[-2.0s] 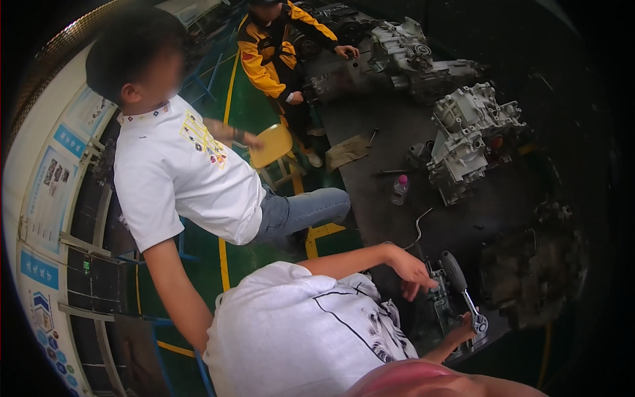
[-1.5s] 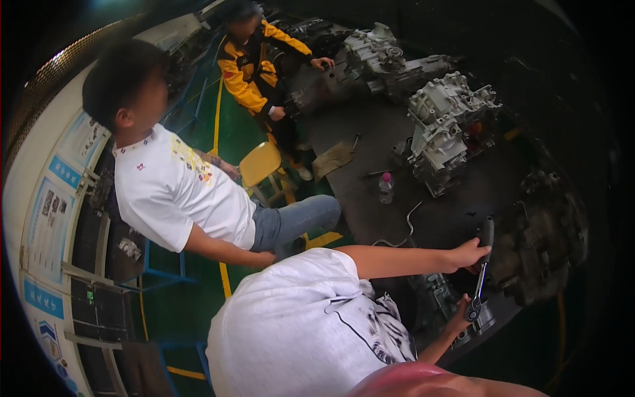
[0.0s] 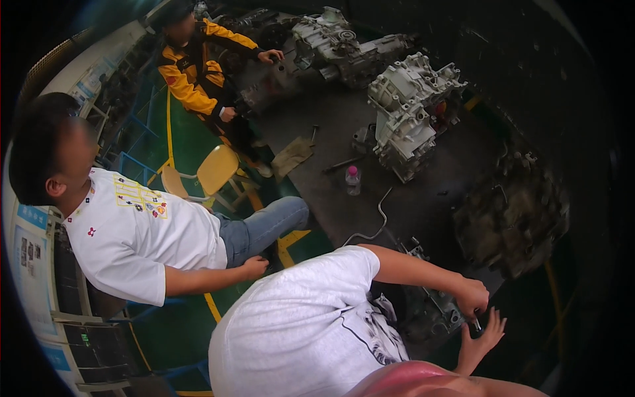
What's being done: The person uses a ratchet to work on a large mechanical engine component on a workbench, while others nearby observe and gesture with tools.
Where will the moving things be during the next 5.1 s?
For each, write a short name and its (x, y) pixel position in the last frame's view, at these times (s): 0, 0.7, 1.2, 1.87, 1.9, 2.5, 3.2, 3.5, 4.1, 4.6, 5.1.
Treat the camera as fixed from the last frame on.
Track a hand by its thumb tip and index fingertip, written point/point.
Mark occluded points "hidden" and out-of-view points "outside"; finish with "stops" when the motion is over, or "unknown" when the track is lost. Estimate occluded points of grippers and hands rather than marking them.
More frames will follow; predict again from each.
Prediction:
chrome ratchet wrench with black grip and extension: (475, 320) (474, 314) (475, 316) (474, 322) (473, 321) (450, 320) (467, 321) (439, 321) (464, 318) (469, 326) (461, 322)
left hand: (472, 320)/(474, 313) (469, 313)/(487, 287) (469, 302)/(466, 299) (470, 297)/(470, 295) (470, 297)/(471, 294) (464, 293)/(457, 295) (459, 294)/(460, 296) (464, 298)/(464, 298) (471, 295)/(469, 287) (470, 308)/(477, 301) (469, 307)/(469, 303)
right hand: (484, 323)/(499, 313) (468, 324)/(471, 326) (468, 325)/(471, 330) (462, 343)/(468, 342) (458, 345)/(465, 344) (436, 352)/(444, 353) (473, 351)/(476, 347) (411, 352)/(433, 333) (451, 344)/(462, 341) (458, 342)/(464, 348) (445, 337)/(447, 343)

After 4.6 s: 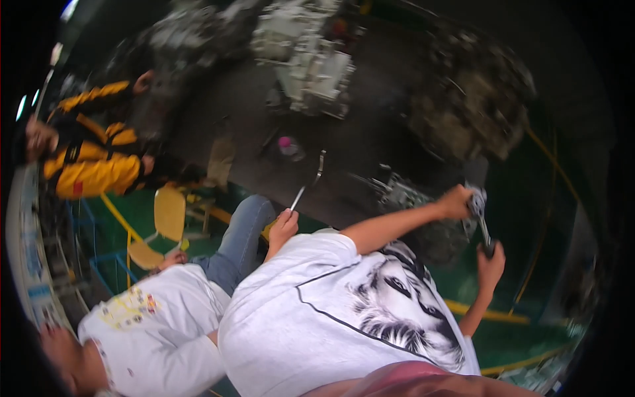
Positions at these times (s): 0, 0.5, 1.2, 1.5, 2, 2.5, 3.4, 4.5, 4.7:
chrome ratchet wrench with black grip and extension: (484, 228) (475, 227) (466, 242) (455, 248) (453, 241) (453, 230) (449, 157) (479, 191) (494, 213)
left hand: (476, 211)/(480, 201) (475, 212)/(474, 208) (471, 209)/(469, 205) (446, 212)/(450, 202) (444, 209)/(446, 201) (446, 204)/(445, 198) (446, 203)/(451, 198) (438, 211)/(444, 205) (439, 209)/(444, 202)
right hand: (482, 247)/(491, 249) (467, 247)/(472, 251) (456, 258)/(459, 265) (444, 260)/(443, 266) (445, 258)/(448, 246) (438, 258)/(451, 233) (436, 197)/(444, 168) (453, 232)/(466, 208) (453, 225)/(470, 209)

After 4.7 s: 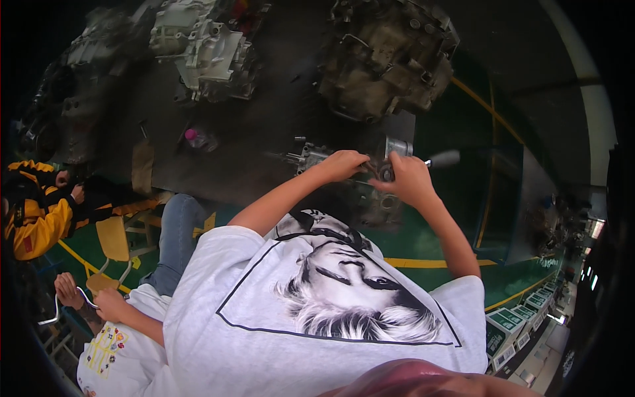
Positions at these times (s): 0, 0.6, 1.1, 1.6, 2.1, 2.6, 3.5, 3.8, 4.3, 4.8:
chrome ratchet wrench with black grip and extension: (422, 165) (384, 204) (391, 215) (409, 209) (410, 207) (424, 206) (411, 234) (388, 203) (391, 203) (415, 233)
left hand: (363, 171)/(367, 163) (364, 169)/(366, 160) (368, 169)/(365, 162) (370, 162)/(369, 156) (370, 161)/(369, 160) (369, 163)/(365, 159) (362, 161)/(360, 160) (361, 160)/(360, 158) (358, 159)/(350, 149) (369, 161)/(364, 154)
right hand: (377, 185)/(393, 165) (370, 174)/(375, 160) (394, 169)/(393, 166) (411, 165)/(408, 161) (409, 185)/(408, 179) (416, 195)/(418, 188) (407, 208)/(409, 200) (394, 207)/(399, 197) (396, 204)/(400, 196) (415, 203)/(413, 195)

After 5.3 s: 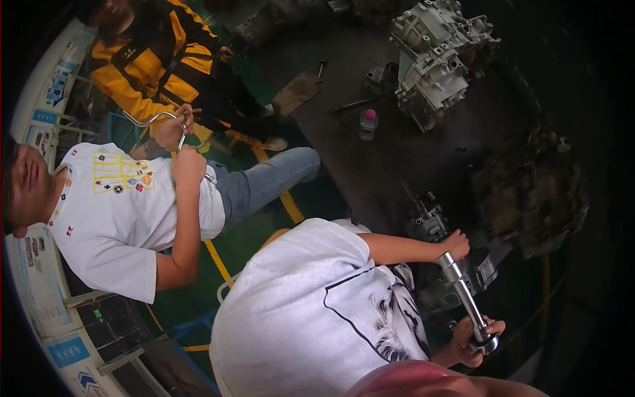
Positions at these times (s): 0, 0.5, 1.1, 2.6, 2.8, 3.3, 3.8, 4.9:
chrome ratchet wrench with black grip and extension: (469, 326) (469, 308) (464, 302) (459, 298) (457, 298) (458, 293) (461, 287) (486, 301)
right hand: (473, 353)/(489, 331) (469, 329)/(477, 308) (463, 320)/(473, 299) (454, 304)/(466, 289) (450, 308)/(460, 293) (449, 305)/(460, 289) (454, 297)/(465, 281) (496, 340)/(490, 306)

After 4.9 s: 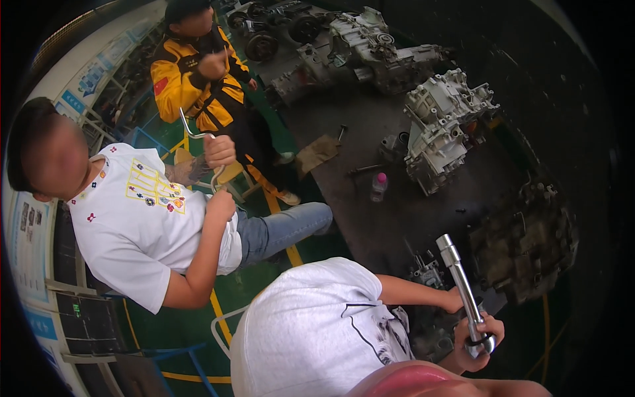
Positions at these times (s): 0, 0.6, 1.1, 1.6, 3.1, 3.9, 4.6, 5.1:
chrome ratchet wrench with black grip and extension: (473, 323) (493, 335) (486, 337) (496, 341) (507, 325) (503, 339) (495, 349) (492, 358)
right hand: (485, 354)/(478, 328) (498, 374)/(502, 343) (494, 357)/(500, 346) (525, 369)/(518, 356) (542, 366)/(555, 341) (523, 360)/(517, 332) (511, 367)/(505, 345) (507, 377)/(500, 353)

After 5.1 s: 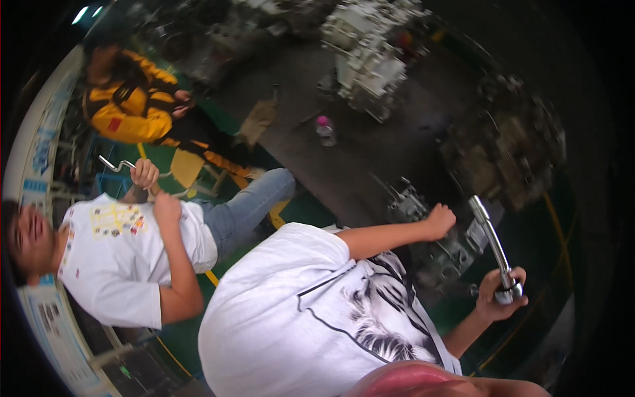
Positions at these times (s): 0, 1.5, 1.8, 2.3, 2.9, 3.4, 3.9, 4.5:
chrome ratchet wrench with black grip and extension: (501, 283) (476, 282) (467, 278) (456, 287) (436, 241) (434, 235) (438, 248) (439, 243)
small metal socket: (405, 180) (405, 180) (405, 180) (387, 171) (365, 162) stops
left hand: (443, 229)/(444, 225) (441, 228)/(439, 226) (442, 230)/(440, 227) (400, 186)/(402, 182) (366, 167)/(367, 159) (403, 173)/(407, 167) (424, 205)/(425, 205) (426, 205)/(429, 204)
right hand: (525, 302)/(509, 275) (491, 285)/(475, 268) (490, 273)/(475, 260) (485, 281)/(471, 268) (452, 211)/(442, 211) (453, 201)/(441, 204) (464, 214)/(453, 213) (453, 199)/(445, 200)

